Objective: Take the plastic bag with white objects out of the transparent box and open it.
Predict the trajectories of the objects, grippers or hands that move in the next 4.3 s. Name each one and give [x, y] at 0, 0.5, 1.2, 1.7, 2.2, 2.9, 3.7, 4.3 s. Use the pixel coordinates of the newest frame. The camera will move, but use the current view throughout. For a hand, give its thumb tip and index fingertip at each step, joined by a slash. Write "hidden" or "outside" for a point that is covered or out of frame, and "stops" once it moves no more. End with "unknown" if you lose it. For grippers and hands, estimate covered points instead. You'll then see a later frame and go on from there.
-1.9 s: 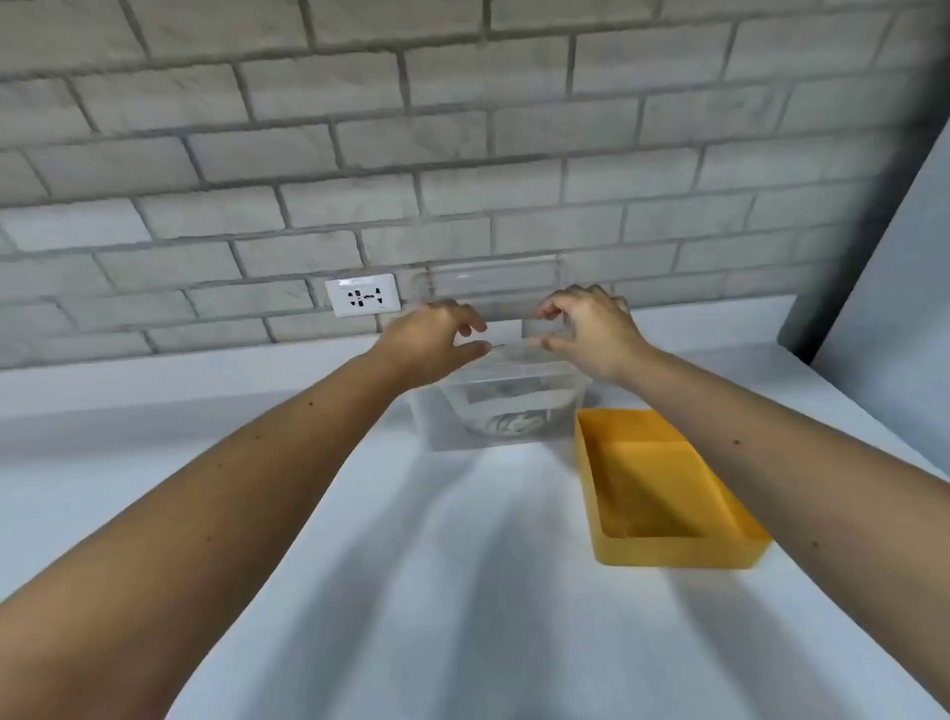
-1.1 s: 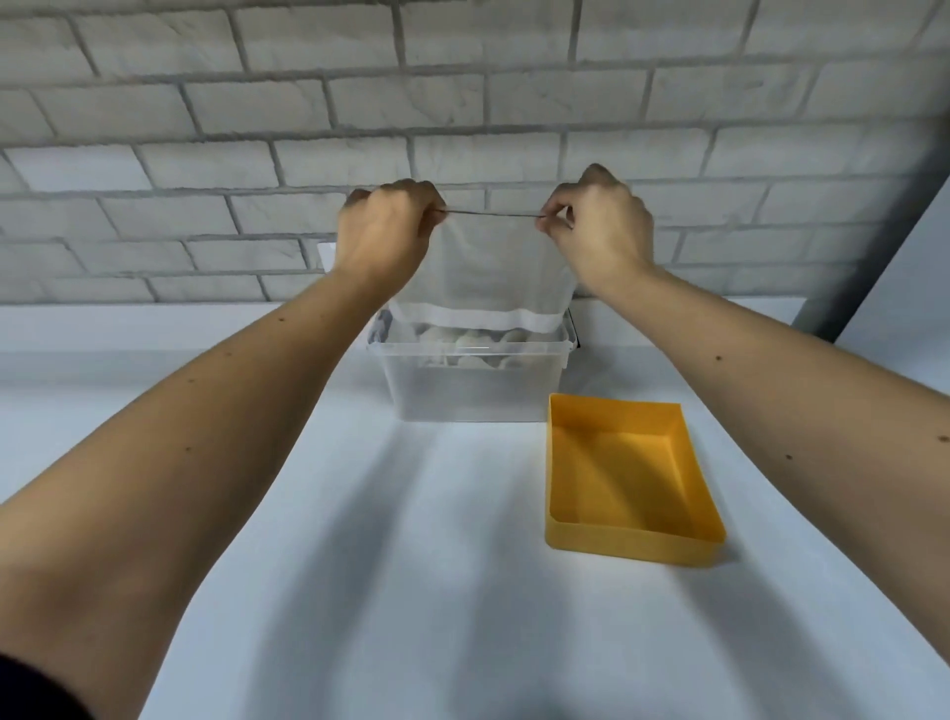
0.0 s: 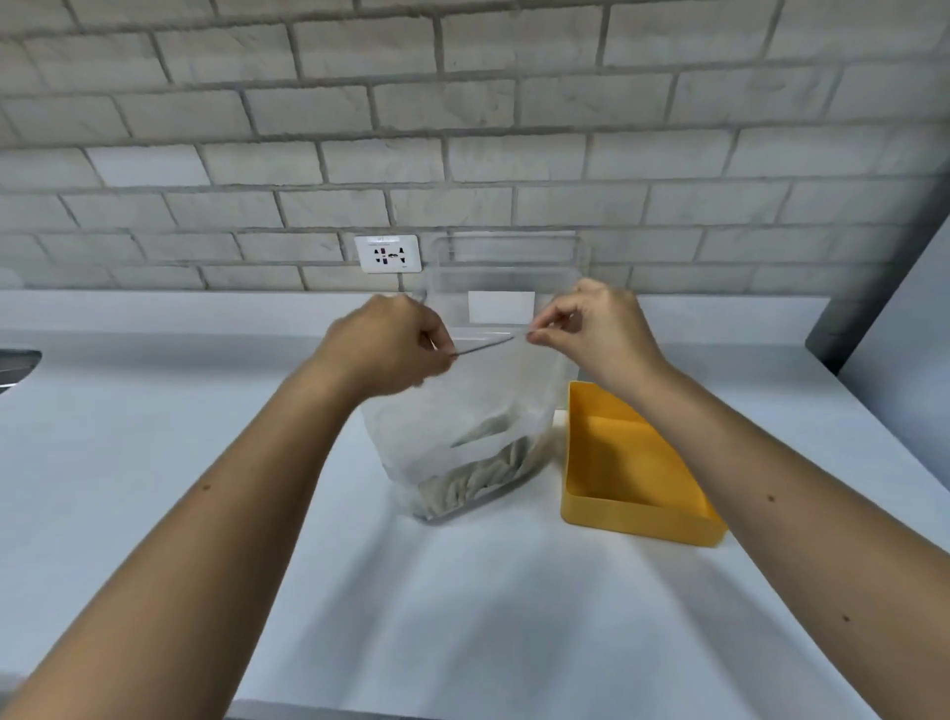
clear plastic zip bag: [468, 423] [501, 449] [503, 465] [504, 458] [510, 454] [513, 432] [520, 420] [502, 436]
left hand: [452, 358]/[446, 362] [519, 381]/[540, 370] [565, 383]/[554, 379] [533, 374]/[546, 384] [534, 395]/[528, 411] [505, 379]/[517, 394] [495, 388]/[514, 390] [467, 391]/[440, 389]
right hand: [529, 335]/[534, 329] [587, 346]/[608, 326] [563, 375]/[557, 375] [567, 372]/[551, 377] [570, 370]/[571, 379] [573, 381]/[548, 398] [577, 391]/[563, 396] [578, 411]/[568, 413]

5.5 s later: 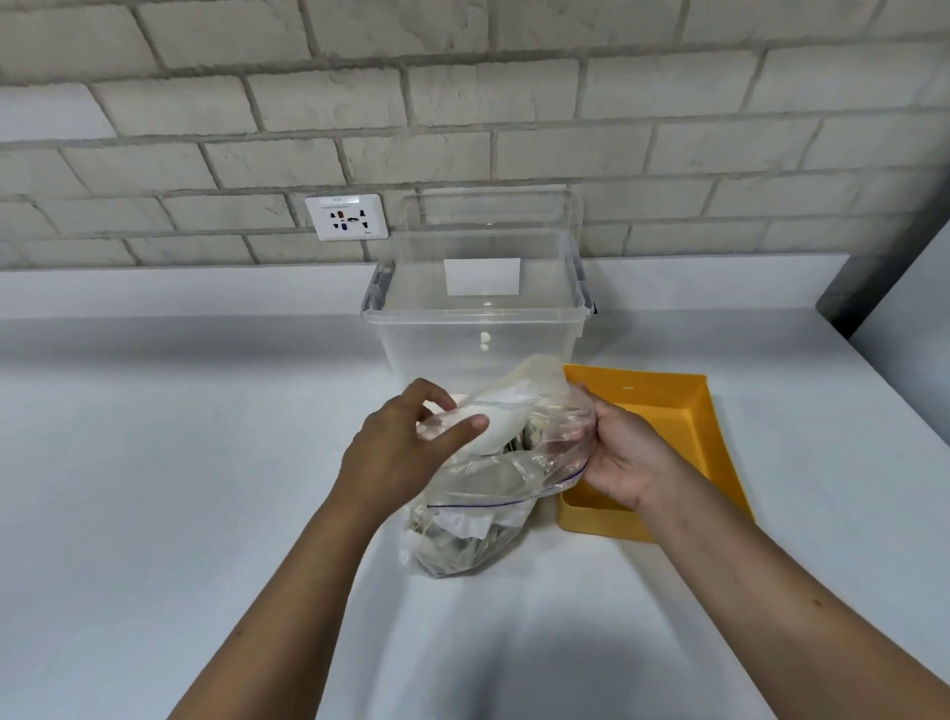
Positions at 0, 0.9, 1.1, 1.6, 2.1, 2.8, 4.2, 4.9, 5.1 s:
clear plastic zip bag: [490, 472] [481, 454] [477, 454] [473, 452] [458, 457] [457, 461] [459, 481] [464, 459] [461, 479]
left hand: [483, 416]/[454, 411] [479, 356]/[475, 383] [454, 390]/[448, 371] [416, 419]/[420, 443] [392, 392]/[431, 414] [386, 466]/[421, 478] [413, 441]/[417, 468] [400, 419]/[428, 430] [394, 446]/[412, 447]
right hand: [561, 380]/[539, 385] [531, 378]/[520, 389] [530, 385]/[517, 398] [510, 392]/[512, 379] [526, 387]/[514, 399] [507, 419]/[507, 425] [522, 420]/[519, 431] [527, 427]/[507, 424] [517, 432]/[506, 439]

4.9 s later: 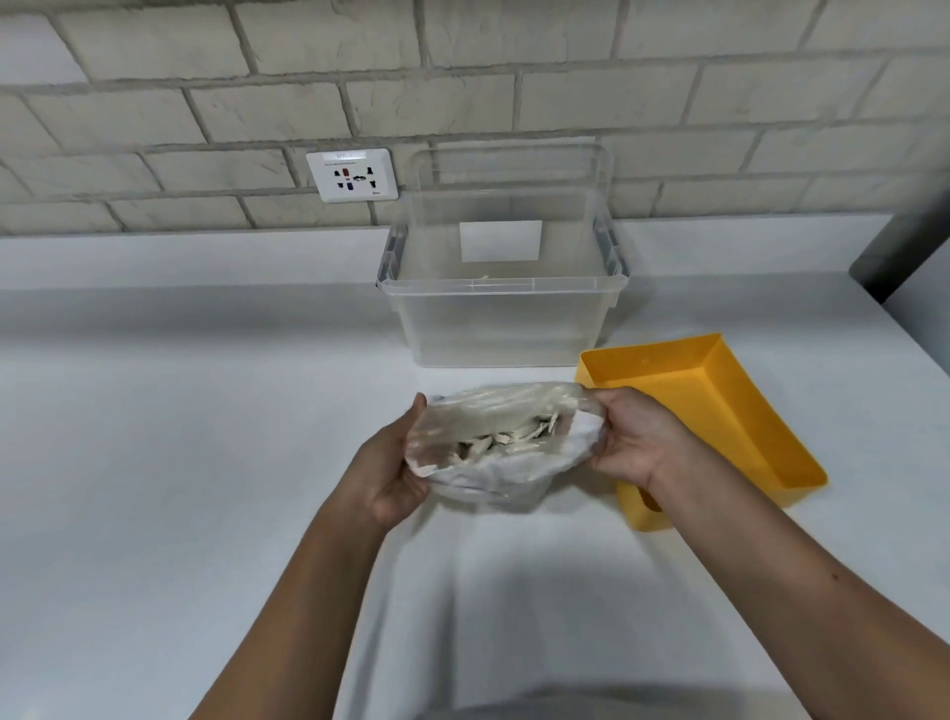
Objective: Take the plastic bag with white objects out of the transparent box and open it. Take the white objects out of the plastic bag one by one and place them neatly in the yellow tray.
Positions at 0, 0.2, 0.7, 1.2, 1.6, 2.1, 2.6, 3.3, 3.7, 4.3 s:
clear plastic zip bag: [502, 442] [496, 462] [501, 462] [502, 465] [498, 429] [501, 442] [504, 445] [499, 458] stops
small white pouch: hidden hidden hidden hidden hidden hidden hidden hidden [457, 417] [484, 405]
left hand: [428, 398]/[457, 409] [420, 426]/[438, 426] [405, 454]/[442, 464] [454, 473]/[460, 432] [444, 468]/[445, 370] [434, 475]/[438, 381] [444, 473]/[444, 381] [457, 453]/[444, 463] [428, 409]/[445, 415] [460, 430]/[456, 408]
right hand: [563, 405]/[543, 403] [551, 410]/[538, 418] [542, 401]/[540, 394] [531, 488]/[536, 394] [570, 459]/[535, 354] [580, 418]/[531, 372] [565, 426]/[536, 374] [521, 436]/[515, 421] [521, 404]/[510, 398] [514, 394]/[518, 394]

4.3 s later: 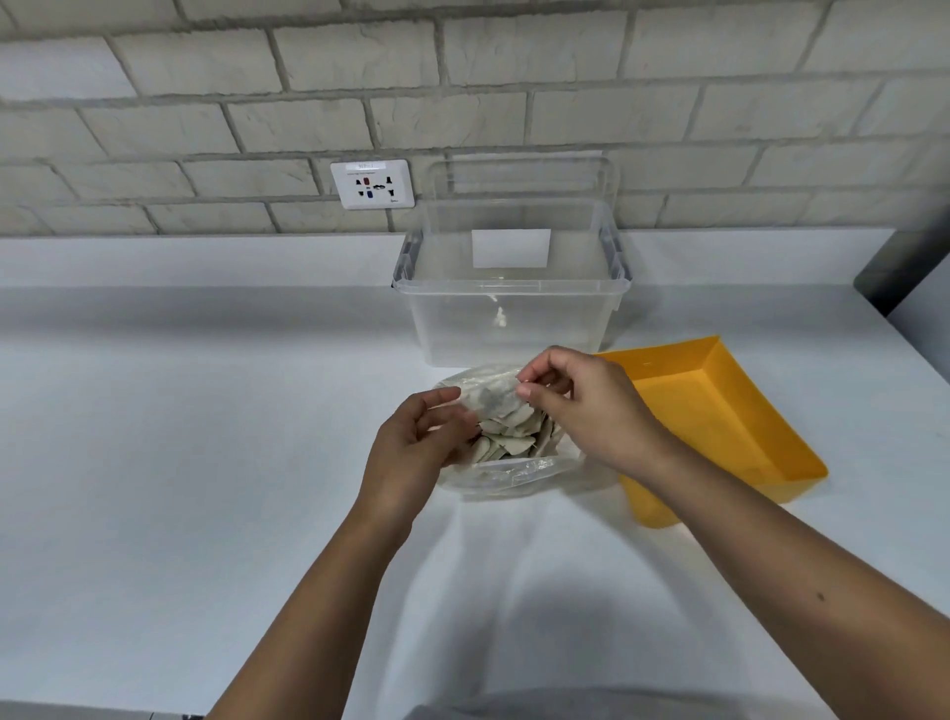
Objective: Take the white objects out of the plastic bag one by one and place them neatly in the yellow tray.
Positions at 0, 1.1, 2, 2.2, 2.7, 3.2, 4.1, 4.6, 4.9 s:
small white pouch: hidden hidden hidden hidden hidden hidden hidden [493, 395] [465, 406]
small white pouch: hidden hidden hidden hidden hidden [492, 436] [446, 419] [446, 418] [467, 438]
small white pouch: hidden hidden [486, 429] [454, 421] [452, 419] [465, 416] hidden hidden hidden
small white pouch: [490, 395] [453, 418] hidden hidden hidden hidden hidden hidden hidden
left hand: [467, 418]/[463, 398] [435, 410]/[446, 412] [477, 423]/[482, 421] [441, 416]/[446, 419] [435, 411]/[446, 418] [463, 411]/[477, 422] [425, 415]/[433, 420] [427, 415]/[434, 421] [446, 411]/[461, 420]
right hand: [518, 385]/[522, 385] [517, 429]/[518, 424] [488, 398]/[489, 392] [519, 391]/[514, 394] [520, 412]/[517, 411] [486, 409]/[481, 406] [494, 425]/[493, 413] [504, 388]/[511, 387] [482, 419]/[483, 413]

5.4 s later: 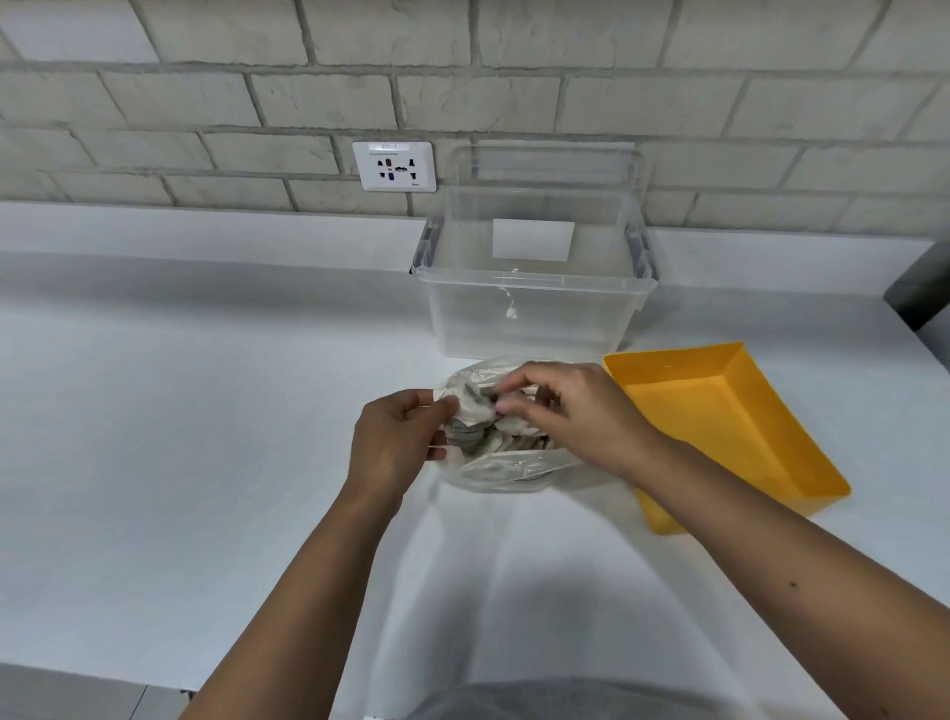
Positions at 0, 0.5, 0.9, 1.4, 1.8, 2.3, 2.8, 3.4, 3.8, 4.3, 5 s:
small white pouch: hidden hidden [511, 394] [672, 349] [669, 386] [653, 392] [643, 372] [631, 374] [659, 355] stops
small white pouch: [472, 402] [457, 405] [452, 385] [547, 391] [609, 405] [607, 399] [605, 379] [611, 384] [645, 400] [671, 428] [667, 386]
left hand: [449, 403]/[452, 410] [437, 395]/[437, 399] [428, 379]/[430, 386] [526, 382]/[527, 391] [585, 399]/[578, 413] [584, 393]/[588, 400] [585, 372]/[585, 378] [590, 376]/[594, 380] [620, 390]/[619, 402] [655, 426]/[644, 420] [587, 381]/[585, 378]
right hand: [498, 404]/[496, 393] [493, 449]/[471, 438] [533, 394]/[537, 400] [669, 361]/[659, 356] [664, 398]/[659, 389] [647, 399]/[646, 403] [639, 376]/[644, 384] [625, 381]/[630, 385] [674, 353]/[667, 354] [663, 409]/[674, 408] [676, 383]/[682, 382]

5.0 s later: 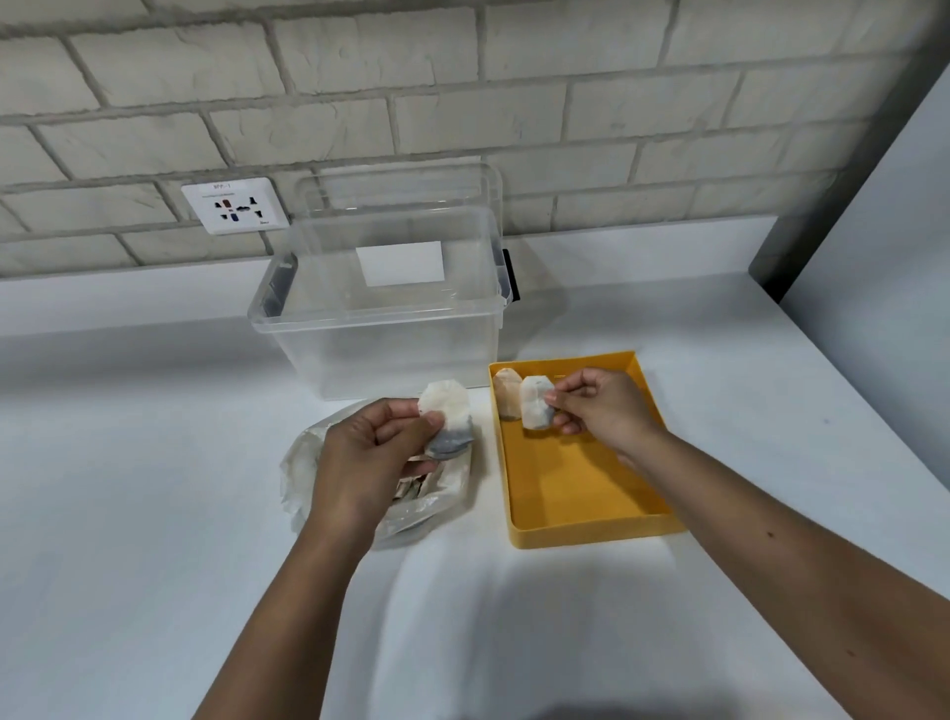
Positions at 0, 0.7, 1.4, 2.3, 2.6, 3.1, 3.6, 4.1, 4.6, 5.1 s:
small white pouch: [537, 402] [511, 402] hidden [508, 385] stops
small white pouch: [447, 416] [453, 419] [497, 420] [511, 408] stops
small white pouch: hidden hidden [475, 454] [457, 442] [458, 442] [500, 420] [516, 428] [514, 422] stops
small white pouch: hidden hidden hidden hidden hidden [464, 436] [453, 435] [467, 430] [532, 431] [520, 439]
left hand: [435, 420]/[434, 416] [443, 426]/[437, 426] [475, 434]/[467, 430] [449, 429]/[450, 430] [449, 428]/[454, 425] [456, 422]/[466, 419] [442, 421]/[447, 425] [460, 417]/[460, 420] [422, 425]/[430, 423] [371, 433]/[376, 434]
right hand: [547, 397]/[554, 395] [516, 392]/[523, 395] [505, 402]/[508, 403] [515, 392]/[522, 394] [515, 385]/[531, 376] [510, 412]/[511, 406] [522, 419]/[529, 417] [488, 425]/[493, 410] [534, 430]/[542, 426] [517, 443]/[530, 427]

